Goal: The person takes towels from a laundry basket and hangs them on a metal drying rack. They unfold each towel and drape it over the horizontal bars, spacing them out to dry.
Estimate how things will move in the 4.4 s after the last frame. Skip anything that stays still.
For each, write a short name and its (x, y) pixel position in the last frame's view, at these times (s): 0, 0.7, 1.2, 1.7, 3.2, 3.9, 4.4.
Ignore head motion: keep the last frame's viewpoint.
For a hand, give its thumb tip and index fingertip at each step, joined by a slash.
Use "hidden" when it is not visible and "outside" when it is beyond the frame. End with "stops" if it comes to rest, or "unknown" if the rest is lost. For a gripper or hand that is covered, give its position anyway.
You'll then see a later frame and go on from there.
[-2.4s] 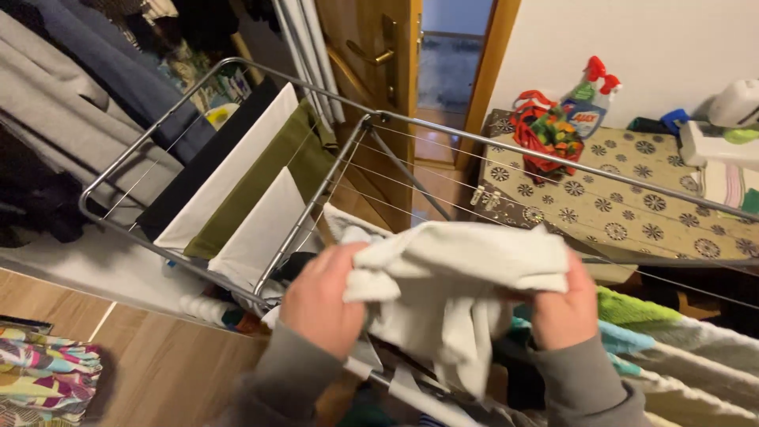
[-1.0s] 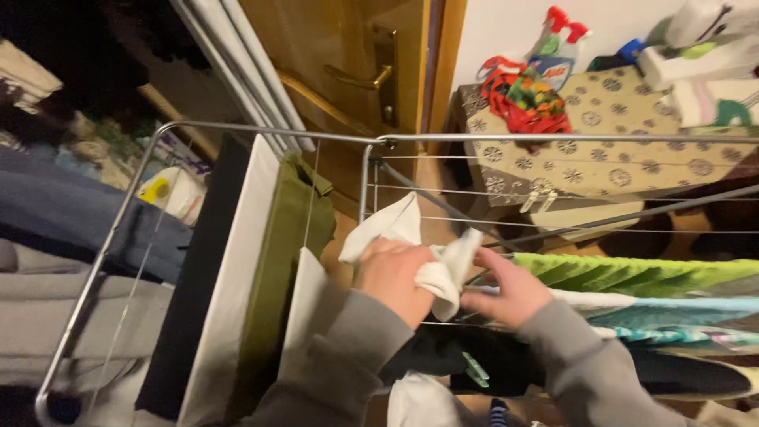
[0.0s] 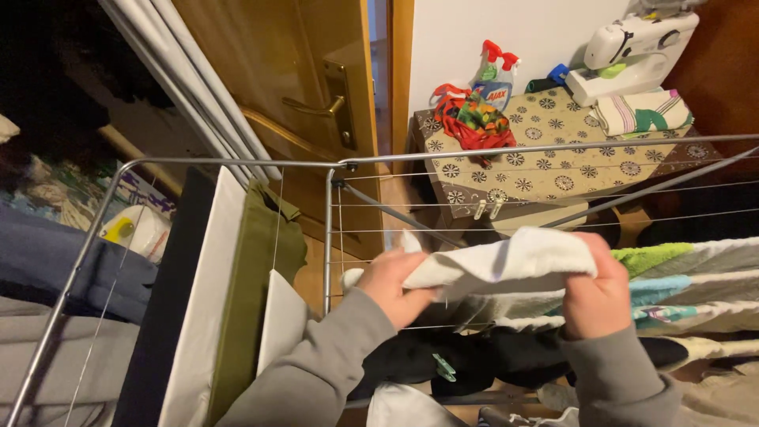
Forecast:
plain white towel: (498, 267) (437, 230) (418, 233) (420, 264) (445, 270) (447, 261) (454, 270)
left hand: (439, 292)/(440, 273) (302, 203)/(307, 188) (351, 200)/(350, 194) (399, 256)/(383, 263) (368, 273)/(358, 286) (351, 240)/(354, 247) (357, 256)/(362, 244)
right hand: (568, 269)/(554, 241) (551, 223)/(550, 212) (487, 248)/(480, 217) (450, 251)/(461, 248) (533, 251)/(520, 243) (545, 250)/(545, 252) (542, 254)/(547, 253)

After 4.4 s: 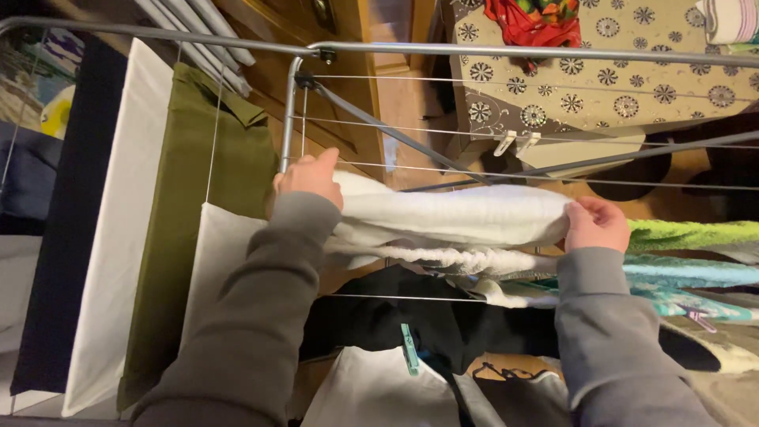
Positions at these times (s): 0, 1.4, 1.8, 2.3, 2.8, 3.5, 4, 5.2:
plain white towel: (451, 213) (436, 224) (440, 212) stops
left hand: (323, 184)/(334, 167) (328, 210)/(342, 198) (371, 272)/(376, 252) (394, 414)/(405, 376) outside outside outside outside
right hand: (572, 204)/(578, 204) (535, 228)/(533, 215) (550, 257)/(556, 239) (586, 411)/(580, 396) outside outside outside outside

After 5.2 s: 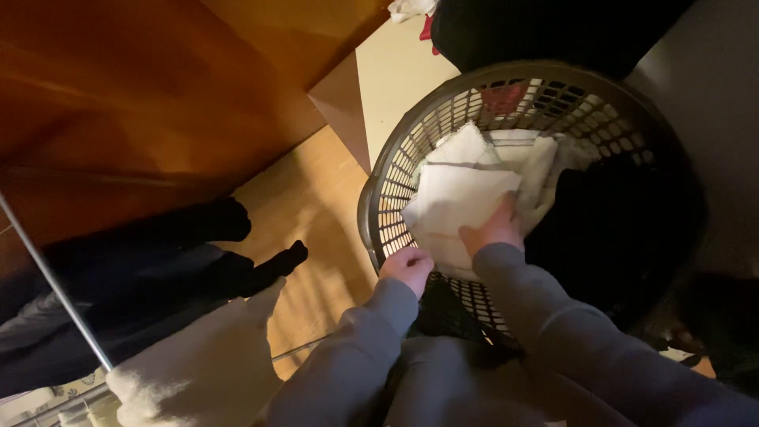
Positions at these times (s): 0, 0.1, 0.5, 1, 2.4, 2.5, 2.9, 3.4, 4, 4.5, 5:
white towel with orange band and flowers: (460, 213) (457, 216) (454, 220) (420, 247) outside outside outside outside outside outside outside
left hand: (433, 262)/(430, 257) (436, 261)/(433, 257) (468, 233)/(441, 230) (407, 258)/(397, 240) outside outside outside outside outside outside outside
right hand: (464, 229)/(510, 196) (477, 219)/(508, 193) (448, 274)/(452, 249) (465, 247)/(465, 226) outside outside outside outside outside outside unknown

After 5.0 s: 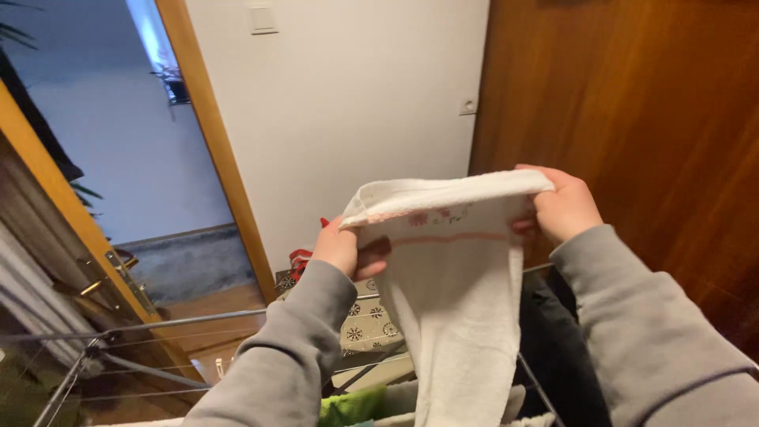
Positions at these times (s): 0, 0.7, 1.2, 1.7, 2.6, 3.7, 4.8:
white towel with orange band and flowers: (448, 279) (463, 215) (465, 247) (463, 233) (445, 258) (451, 349) (440, 359)
left hand: (355, 222)/(360, 218) (390, 204)/(396, 186) (403, 233)/(410, 219) (404, 207)/(406, 190) (400, 209)/(405, 199) (412, 340)/(407, 343) (421, 378)/(417, 374)
right hand: (535, 197)/(517, 169) (543, 152)/(540, 139) (537, 207)/(536, 194) (545, 169)/(546, 160) (523, 202)/(525, 185) (483, 309)/(478, 308) (458, 362)/(463, 359)

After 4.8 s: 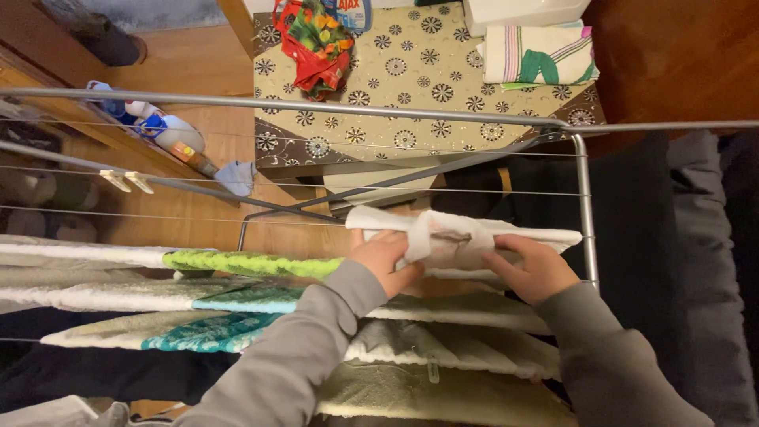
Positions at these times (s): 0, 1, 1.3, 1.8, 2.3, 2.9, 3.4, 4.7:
white towel with orange band and flowers: (457, 241) (444, 246) (446, 225) (446, 235) (444, 250) (464, 205) (458, 240) (450, 252)
left hand: (417, 267)/(413, 253) (357, 224)/(352, 237) (340, 185)/(345, 183) (358, 224)/(355, 210) (363, 245)/(352, 241) (376, 194)/(364, 145) (350, 212)/(348, 207) outside/(381, 409)
right hand: (484, 253)/(492, 241) (537, 255)/(529, 239) (586, 235)/(591, 215) (551, 239)/(544, 223) (517, 256)/(509, 246) (599, 215)/(618, 187) (570, 237)/(566, 219) (525, 380)/(518, 355)

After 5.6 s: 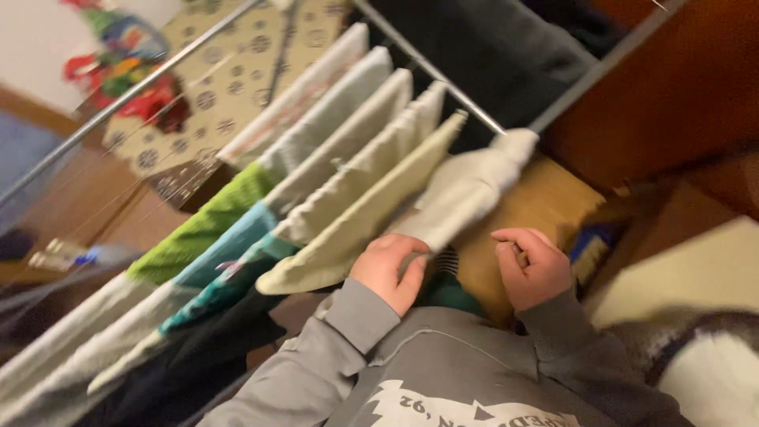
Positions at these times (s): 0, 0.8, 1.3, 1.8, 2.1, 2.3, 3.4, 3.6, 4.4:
white towel with bright pink motif: hidden (684, 388) (664, 378) (712, 390) (705, 391) (700, 397) (695, 392) (692, 394) outside
left hand: (423, 260)/(430, 250) (677, 357)/(679, 355) (695, 400)/(685, 397) outside/(711, 386) (740, 404)/(718, 385) (734, 406)/(716, 389) (724, 389)/(719, 374) (710, 400)/(710, 377) outside
right hand: (503, 243)/(494, 236) outside/(690, 426) (660, 410)/outside (686, 412)/(707, 406) (726, 420)/(744, 409) outside (706, 390)/(675, 384) (677, 391)/(676, 384) (563, 414)/(547, 393)

